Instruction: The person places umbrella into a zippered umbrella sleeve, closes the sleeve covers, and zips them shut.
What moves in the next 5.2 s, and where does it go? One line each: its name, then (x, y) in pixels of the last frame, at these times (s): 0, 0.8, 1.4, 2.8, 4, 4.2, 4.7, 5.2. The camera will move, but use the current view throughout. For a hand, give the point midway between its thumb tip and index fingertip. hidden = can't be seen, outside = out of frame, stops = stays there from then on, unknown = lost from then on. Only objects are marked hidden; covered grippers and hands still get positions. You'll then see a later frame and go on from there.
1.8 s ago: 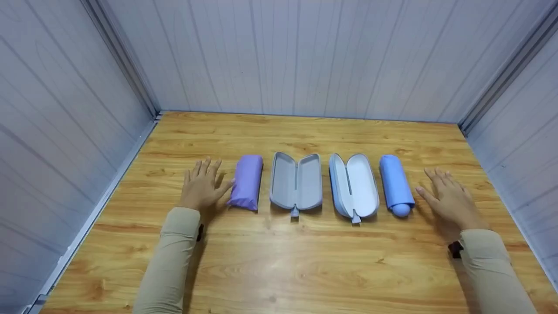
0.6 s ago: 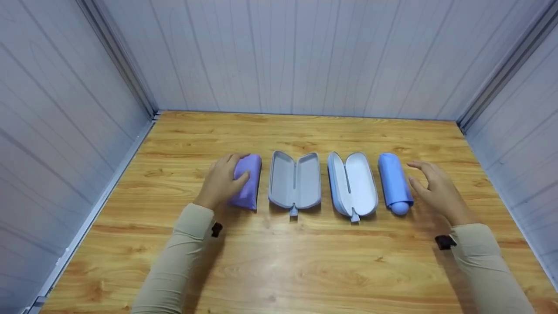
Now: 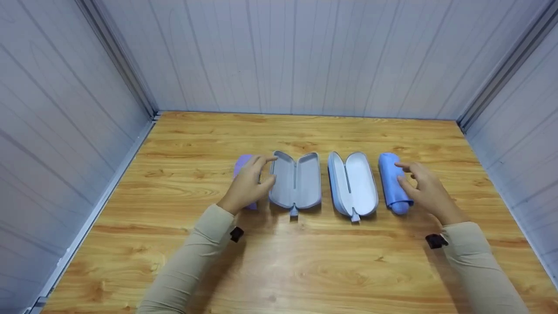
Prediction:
left hand: (273, 165) (321, 169) (336, 170) (337, 179) stops
right hand: (394, 170) (377, 171) (372, 170) (371, 174) (373, 172) (379, 169) (392, 163) (389, 167)

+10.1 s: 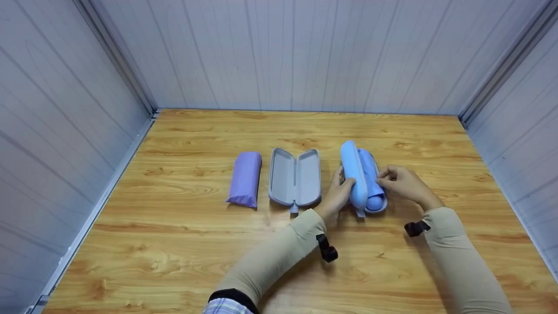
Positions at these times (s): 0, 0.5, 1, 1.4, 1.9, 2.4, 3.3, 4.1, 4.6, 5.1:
light blue zippered umbrella case: (358, 177) (365, 177) (368, 177) stops
left hand: (347, 169) (354, 171) (360, 171) (361, 172) (363, 173) (361, 174) (361, 174) (362, 172) (365, 163) (357, 150)
right hand: (374, 179) (376, 180) (379, 179) (381, 173) (380, 173) (379, 174) (372, 165) stops

